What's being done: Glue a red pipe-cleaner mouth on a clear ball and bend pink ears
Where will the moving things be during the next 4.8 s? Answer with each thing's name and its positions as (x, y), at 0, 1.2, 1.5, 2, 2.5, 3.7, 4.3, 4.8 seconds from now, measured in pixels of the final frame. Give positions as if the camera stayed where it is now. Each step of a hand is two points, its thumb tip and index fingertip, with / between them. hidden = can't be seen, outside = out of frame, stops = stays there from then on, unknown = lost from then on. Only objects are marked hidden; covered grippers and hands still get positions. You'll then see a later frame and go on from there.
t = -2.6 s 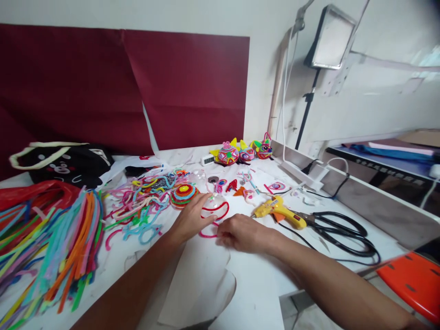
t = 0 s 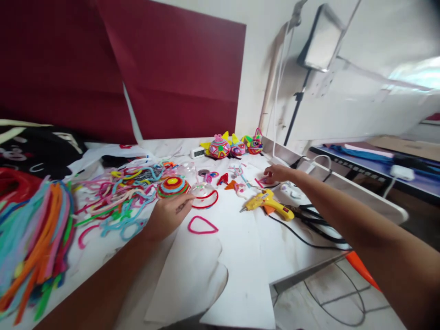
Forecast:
pink pipe-cleaner eye with blue bead: (264, 182) (230, 228) (229, 229) (227, 232) (224, 235) (229, 234) (220, 185) (209, 187)
left hand: (190, 202)/(195, 199) (204, 236)/(210, 223) (202, 235)/(209, 227) (172, 189)/(173, 182) (194, 202)/(187, 181) (203, 210)/(204, 184) (202, 212)/(205, 186) (203, 211)/(201, 182)
right hand: (265, 180)/(264, 177) (236, 212)/(227, 209) (238, 220)/(232, 219) (228, 238)/(222, 231) (227, 240)/(220, 232) (233, 225)/(221, 223) (226, 184)/(221, 179) (207, 178)/(207, 179)

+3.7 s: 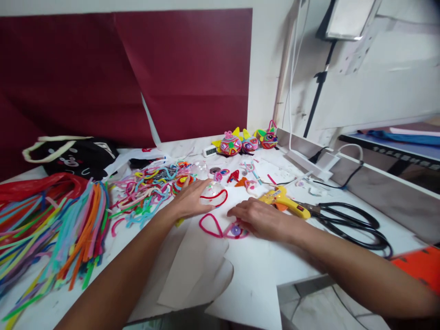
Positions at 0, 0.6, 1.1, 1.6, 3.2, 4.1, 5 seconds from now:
pink pipe-cleaner eye with blue bead: (236, 231) (227, 183) (219, 184) (216, 184) (215, 182) (209, 190) (214, 187)
left hand: (212, 207)/(213, 181) (212, 208)/(214, 183) (212, 208)/(210, 180) (212, 203)/(211, 182) (207, 201)/(212, 188) (199, 209)/(203, 198) (204, 211)/(208, 194)
right hand: (240, 223)/(228, 220) (233, 181)/(228, 176) (216, 175)/(216, 176) (213, 175)/(213, 175) (214, 175)/(214, 176) (217, 190)/(218, 176) (221, 189)/(218, 181)

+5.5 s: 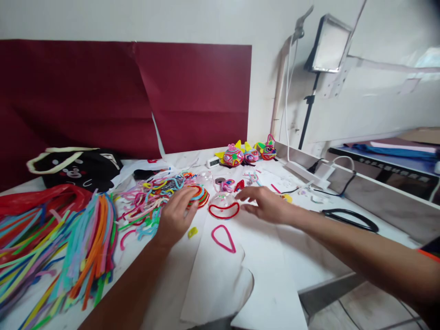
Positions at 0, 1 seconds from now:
left hand: (196, 203)/(200, 191) (223, 259)/(223, 225)
right hand: (243, 208)/(235, 203) (264, 258)/(261, 256)

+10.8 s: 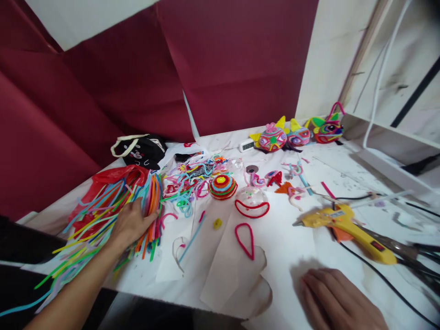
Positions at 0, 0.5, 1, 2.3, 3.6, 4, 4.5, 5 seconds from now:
long pink pipe cleaner: (201, 190) (201, 190) (201, 190) (201, 190) (191, 180) (208, 175) (237, 197) (235, 200)
bundle of multicolored pipe cleaners: (124, 225) (128, 215) (123, 221) (97, 231) stops
left hand: (159, 208)/(143, 200) (151, 209)/(139, 197) (143, 212)/(133, 201) (173, 203)/(176, 203) (187, 175)/(187, 178) (196, 178)/(195, 179) (222, 194)/(222, 198) (220, 197)/(226, 203)
right hand: (311, 292)/(301, 284) (307, 282)/(299, 281) (306, 286)/(298, 284) (305, 294)/(298, 285) (304, 290)/(298, 281) (284, 268)/(279, 257) (242, 204)/(247, 215) (240, 205)/(241, 213)

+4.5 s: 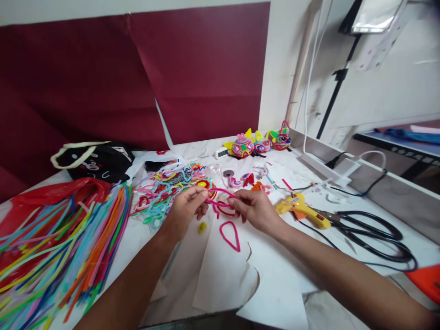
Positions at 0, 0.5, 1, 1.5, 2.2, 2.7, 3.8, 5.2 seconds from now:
long pink pipe cleaner: (221, 197) (220, 200) (223, 211) (227, 212) (222, 205) (224, 206) (229, 205) (233, 221)
left hand: (210, 194)/(209, 198) (209, 197)/(213, 203) (212, 207)/(212, 216) (218, 214)/(215, 222) (208, 207)/(210, 212) (213, 210)/(214, 216) (223, 212)/(223, 213) (236, 204)/(236, 210)
right hand: (228, 200)/(233, 211) (228, 200)/(228, 209) (224, 203)/(227, 210) (229, 200)/(231, 207) (219, 231)/(215, 217) (216, 224)/(221, 228) (237, 201)/(237, 208) (238, 207)/(242, 209)

